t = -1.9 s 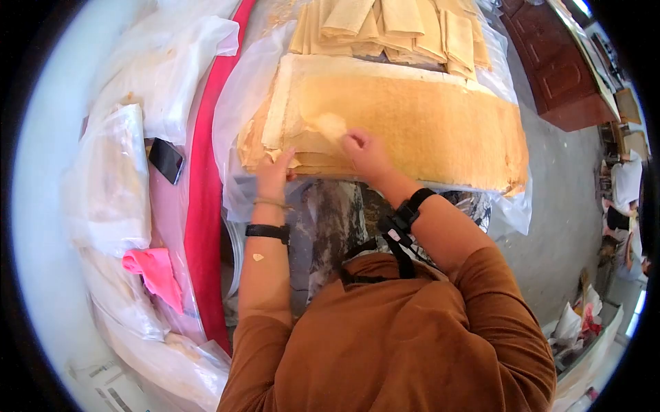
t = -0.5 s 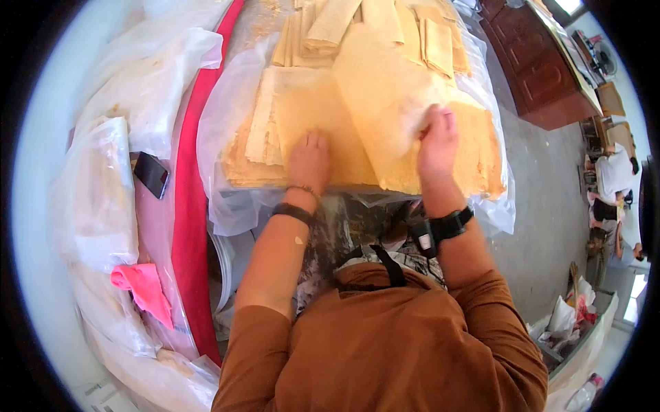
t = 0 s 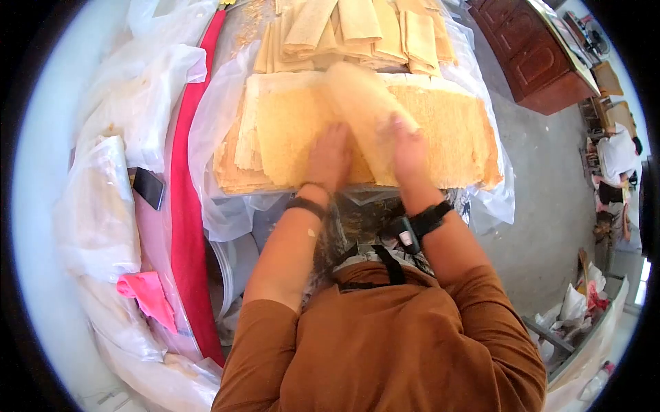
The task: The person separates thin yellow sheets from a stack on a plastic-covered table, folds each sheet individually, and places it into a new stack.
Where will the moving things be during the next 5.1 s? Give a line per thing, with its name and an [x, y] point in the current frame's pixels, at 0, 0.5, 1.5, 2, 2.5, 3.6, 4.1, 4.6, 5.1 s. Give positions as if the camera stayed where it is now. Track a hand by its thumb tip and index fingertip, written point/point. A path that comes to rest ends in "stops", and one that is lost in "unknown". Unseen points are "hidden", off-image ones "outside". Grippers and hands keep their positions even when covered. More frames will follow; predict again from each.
thin golden-yellow sheet: [376, 118] [456, 114] [533, 141] [575, 128] [421, 132] [380, 136] [347, 122] [328, 127] [324, 130]
left hand: [347, 149]/[345, 127] [395, 157]/[398, 135] [430, 164]/[435, 142] [409, 132]/[405, 106] [336, 156]/[341, 150] [311, 166]/[312, 167] [313, 169]/[315, 172] [304, 167]/[310, 167] [308, 168]/[315, 170]
right hand: [396, 116]/[392, 119] [515, 108]/[505, 101] [603, 153]/[597, 143] [621, 154]/[629, 152] [358, 200]/[344, 174] [462, 155]/[458, 150] [340, 163]/[326, 142] [319, 174]/[316, 145] [322, 143]/[312, 126]

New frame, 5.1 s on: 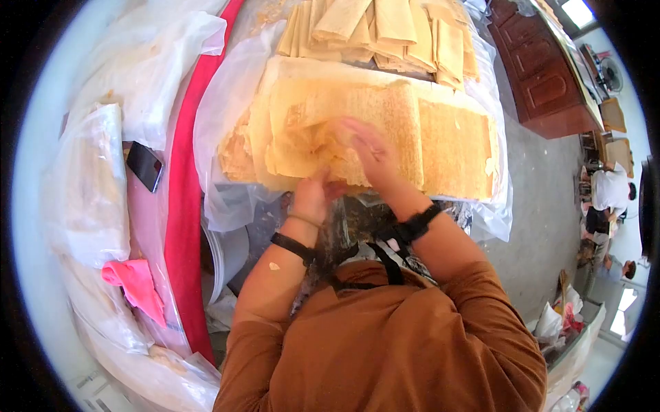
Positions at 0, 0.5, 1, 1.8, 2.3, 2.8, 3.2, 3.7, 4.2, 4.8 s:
thin golden-yellow sheet: [351, 129] [354, 132] [410, 151] [440, 151] [442, 146] [443, 144] [426, 153] [419, 150] [430, 148] [419, 101]
left hand: [326, 166]/[332, 168] [330, 175]/[342, 180] [419, 234]/[420, 235] [412, 149]/[396, 154] [411, 143]/[395, 135] [409, 165]/[415, 149] [393, 140]/[379, 146] [394, 138]/[385, 128] [415, 161]/[422, 145] [400, 131]/[398, 122]
right hand: [351, 143]/[343, 124] [401, 146]/[411, 125] [414, 209]/[406, 195] [478, 166]/[475, 170] [453, 192]/[461, 167] [477, 182]/[478, 173] [469, 159]/[471, 167] [430, 170]/[436, 145] [454, 171]/[452, 154] [451, 140]/[434, 125]

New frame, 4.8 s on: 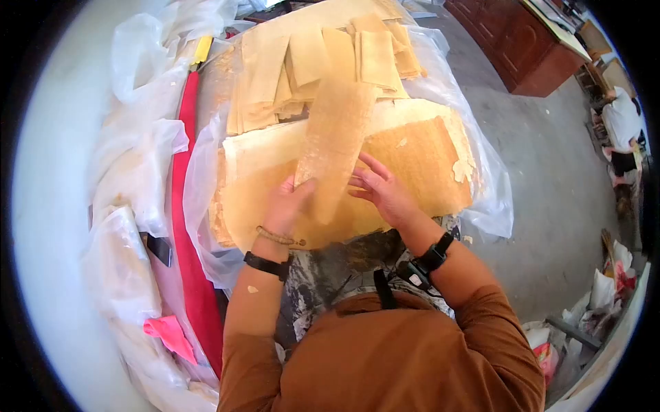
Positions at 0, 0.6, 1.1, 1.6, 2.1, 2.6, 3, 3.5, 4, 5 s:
thin golden-yellow sheet: [335, 139] [259, 80] [265, 78] stops
thin golden-yellow sheet: [366, 185] [366, 185] [366, 185] [366, 185] [341, 195] [340, 191] [322, 197] [312, 195] [310, 199] [344, 197]
left hand: [313, 182]/[316, 171] [252, 111]/[249, 99] [302, 164]/[292, 146] [293, 249]/[281, 220] [255, 241]/[254, 244] [238, 236]/[232, 228] [260, 224]/[255, 214] [254, 226]/[262, 221] [250, 224]/[260, 220] [239, 233]/[239, 226]
right hand: [365, 170]/[356, 157] [391, 167]/[395, 145] [392, 167]/[397, 145] [427, 232]/[419, 232] [436, 202]/[431, 205] [449, 197]/[442, 196] [392, 177]/[387, 162] [289, 244]/[276, 233] [291, 243]/[283, 233] [458, 200]/[456, 193]

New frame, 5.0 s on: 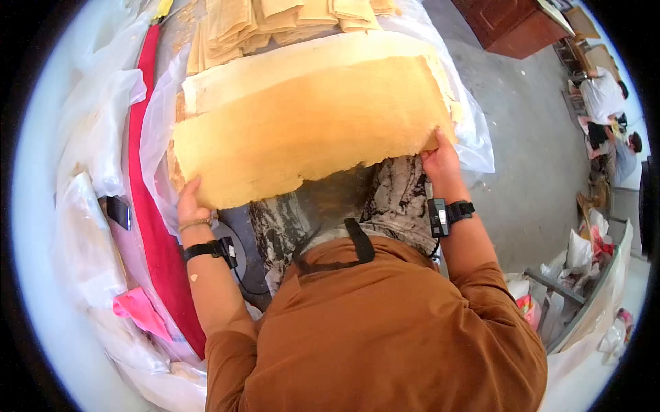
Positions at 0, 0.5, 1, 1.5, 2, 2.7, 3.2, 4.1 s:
thin golden-yellow sheet: [315, 126] [312, 127] [319, 120] [285, 114] [259, 130] [258, 118] [320, 109] [326, 92]
left hand: [199, 177]/[200, 171] [190, 170]/[194, 165] [199, 155]/[197, 151] [216, 154]/[214, 146] [203, 159]/[209, 156] [261, 169]/[263, 168] [360, 177]/[368, 178] [289, 120]/[280, 131]
right hand: [439, 128]/[436, 123] [440, 130]/[437, 126] [457, 122]/[452, 118] [244, 142]/[231, 129] [223, 189]/[219, 161] [304, 101]/[291, 74] [370, 156]/[359, 140] [368, 70]/[372, 46]

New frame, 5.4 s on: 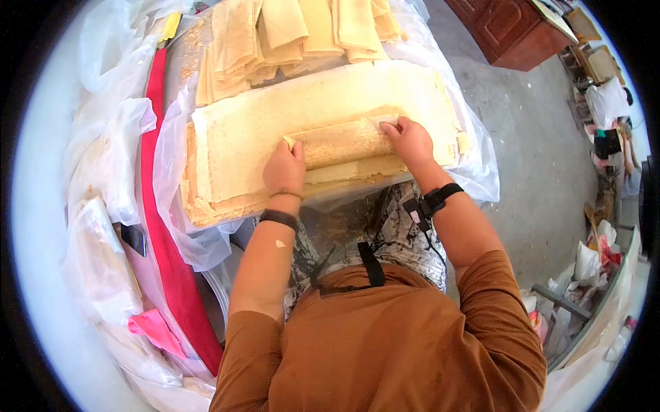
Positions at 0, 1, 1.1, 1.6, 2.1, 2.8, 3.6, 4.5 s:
thin golden-yellow sheet: [342, 141] [333, 140] [346, 132] [302, 8] [284, 14] stops
thin pale yellow sheet: [315, 108] [315, 108] [315, 108] [315, 108] [315, 108] [315, 108] [315, 108] [316, 127]
left hand: [299, 144]/[288, 152] [310, 159]/[313, 142] [308, 161]/[310, 149] [280, 29]/[279, 37] [363, 183]/[364, 180] [350, 280]/[347, 280] [350, 255]/[346, 260] [214, 184]/[207, 186]
right hand: [383, 126]/[397, 134] [375, 151]/[370, 129] [389, 146]/[385, 128] [477, 196]/[474, 190] [465, 208]/[463, 203] [445, 229]/[443, 223] [444, 182]/[441, 179] [441, 153]/[430, 147]

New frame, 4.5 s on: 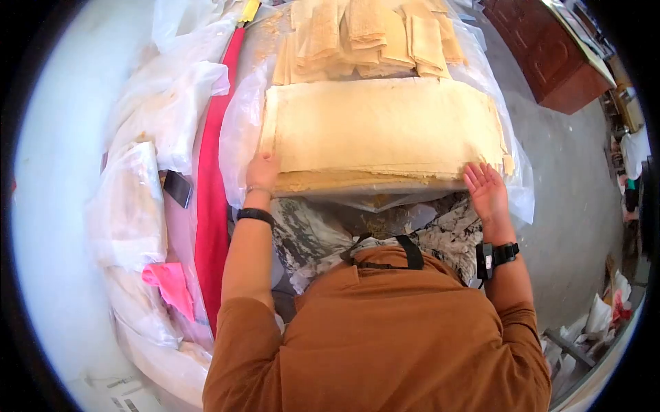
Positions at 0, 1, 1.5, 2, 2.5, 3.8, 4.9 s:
thin pale yellow sheet: [382, 126] [396, 123] [393, 126] [397, 123] [396, 129] [377, 131] [439, 143]
left hand: [278, 156]/[268, 158] [373, 145]/[379, 129] [278, 148]/[271, 139] [276, 156]/[266, 146] [395, 178]/[396, 149] [295, 153]/[288, 154] [393, 157]/[405, 155]
right hand: [490, 166]/[480, 161] [477, 152]/[467, 153] [489, 138]/[483, 141] [506, 131]/[504, 131] [515, 135]/[509, 133] [440, 137]/[445, 128] [470, 181]/[467, 170]

